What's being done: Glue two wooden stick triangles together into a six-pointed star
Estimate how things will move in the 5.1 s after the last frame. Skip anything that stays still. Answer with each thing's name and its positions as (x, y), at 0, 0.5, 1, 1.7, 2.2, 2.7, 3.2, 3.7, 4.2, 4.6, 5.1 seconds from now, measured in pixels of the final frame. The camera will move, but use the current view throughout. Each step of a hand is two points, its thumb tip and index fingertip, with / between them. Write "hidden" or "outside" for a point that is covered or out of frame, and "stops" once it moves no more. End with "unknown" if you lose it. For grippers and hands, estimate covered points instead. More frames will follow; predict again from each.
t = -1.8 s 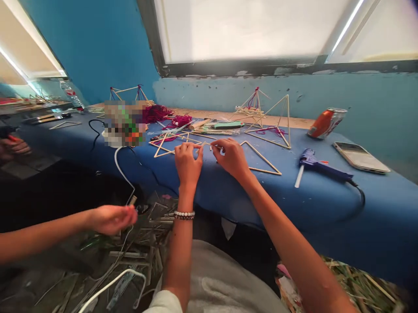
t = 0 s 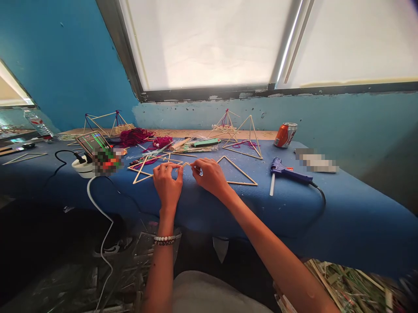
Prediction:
right hand: (194, 168)/(191, 170) (193, 168)/(189, 163) (194, 168)/(189, 166) (194, 164)/(191, 165) (193, 164)/(191, 169) (193, 163)/(195, 170) (196, 164)/(193, 165) (195, 163)/(193, 166) (194, 162)/(192, 163) (195, 162)/(194, 158) (193, 164)/(191, 166)

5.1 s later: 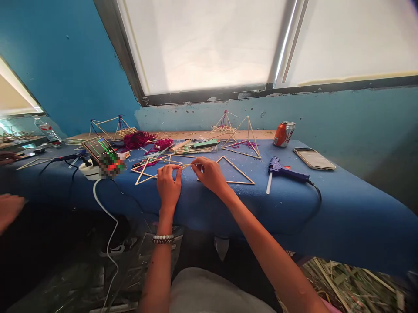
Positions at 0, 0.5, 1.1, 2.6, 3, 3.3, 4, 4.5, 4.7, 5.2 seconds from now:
short wooden stick: (189, 165) (190, 165) (190, 166) (193, 163) (195, 163) (204, 157) (199, 176) (227, 211) (236, 210) (233, 194)
short wooden stick: (180, 167) (180, 167) (180, 168) (182, 167) (182, 167) (182, 168) (184, 174) stops
left hand: (181, 168)/(180, 169) (182, 169)/(181, 169) (183, 169)/(181, 169) (182, 169)/(180, 169) (182, 169)/(182, 168) (183, 170)/(182, 168) (183, 175)/(185, 174) stops
right hand: (192, 165)/(190, 167) (194, 166)/(192, 167) (191, 163)/(195, 172) (196, 158)/(198, 163) (197, 155)/(201, 165) (203, 155)/(200, 156) (206, 183)/(202, 177) (227, 208)/(225, 204) (235, 213)/(236, 213) (239, 207)/(236, 207)

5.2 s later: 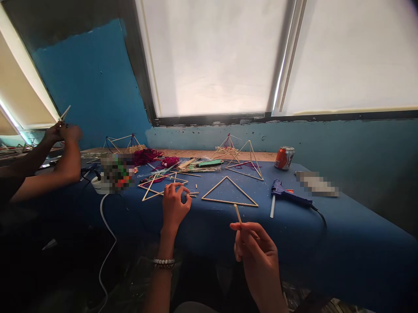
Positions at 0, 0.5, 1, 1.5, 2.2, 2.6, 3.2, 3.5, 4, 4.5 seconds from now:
short wooden stick: (238, 215) (239, 221) (250, 211) (247, 210) hidden hidden (201, 184) (192, 183) stops
short wooden stick: (189, 194) (189, 194) (191, 193) (192, 190) (192, 190) (192, 189) (191, 187) (187, 186) (184, 185) (182, 184)
left hand: (187, 194)/(189, 193) (187, 194)/(189, 193) (187, 193)/(190, 193) (188, 191)/(188, 192) (188, 192)/(189, 192) (187, 192)/(189, 192) (187, 188)/(187, 188) (186, 187)/(185, 187) (186, 187)/(186, 187) (184, 185)/(184, 183)
right hand: (244, 228)/(241, 229) (233, 231)/(228, 227) (246, 220)/(242, 216) (244, 219)/(239, 216) (257, 142)/(185, 140) (138, 265)/(126, 257) (204, 179)/(198, 180) (196, 181)/(190, 181) (190, 186)/(187, 186) (192, 185)/(191, 185)

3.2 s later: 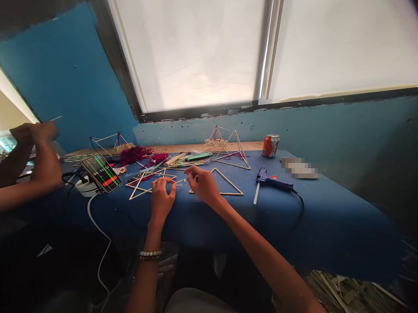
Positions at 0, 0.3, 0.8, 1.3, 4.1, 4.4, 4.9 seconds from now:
short wooden stick: (185, 178) (178, 178) (176, 179) (176, 176) (190, 165) (185, 167) (183, 170)
short wooden stick: (178, 182) (173, 181) (170, 180) (168, 179) hidden hidden (177, 171)
right hand: (188, 173)/(183, 174) (182, 175)/(176, 176) (177, 181)/(174, 181) (178, 180)/(178, 179) (189, 164)/(188, 168) (186, 167)/(185, 172) (182, 172)/(182, 175)

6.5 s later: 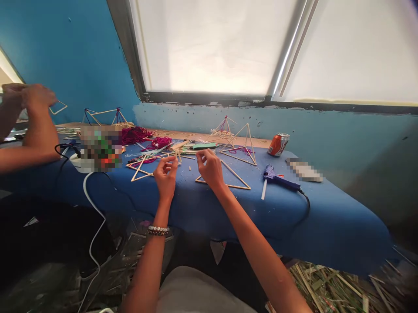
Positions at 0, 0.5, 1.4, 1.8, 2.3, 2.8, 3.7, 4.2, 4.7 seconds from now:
short wooden stick: (192, 154) (197, 150) (189, 156) (188, 159) (185, 164) (189, 159) (196, 151) (190, 159) (192, 160)
short wooden stick: (176, 156) (174, 158) (176, 158) (176, 159) (179, 161) (177, 159) (179, 156) (185, 160) (186, 162)
left hand: (177, 160)/(176, 159) (175, 159)/(174, 159) (177, 159)/(175, 159) (177, 160)/(176, 159) (181, 161)/(179, 162) (178, 161)/(177, 161) (180, 161)/(178, 160) (187, 163)/(184, 161) (188, 164)/(187, 162)
right hand: (198, 156)/(195, 158) (205, 157)/(199, 153) (194, 158)/(195, 162) (191, 158)/(190, 166) (183, 167)/(185, 166) (193, 161)/(193, 166) (200, 157)/(197, 152) (188, 161)/(189, 165) (190, 162)/(189, 166)

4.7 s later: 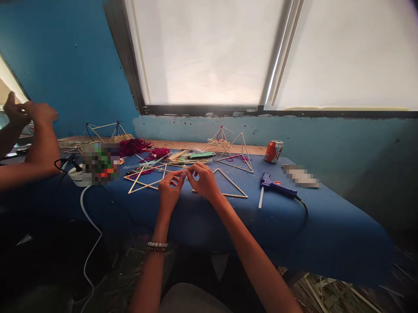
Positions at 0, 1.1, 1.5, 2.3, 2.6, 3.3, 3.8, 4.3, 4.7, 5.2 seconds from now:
short wooden stick: (184, 172) (182, 173) (183, 174) (175, 176) (173, 176) (175, 174) (181, 172) stops
left hand: (186, 174)/(185, 172) (183, 174)/(182, 174) (184, 175)/(184, 175) (172, 172)/(173, 175) (167, 171)/(168, 175) (178, 174)/(174, 167) (180, 171)/(183, 171) (176, 170)/(177, 171) stops

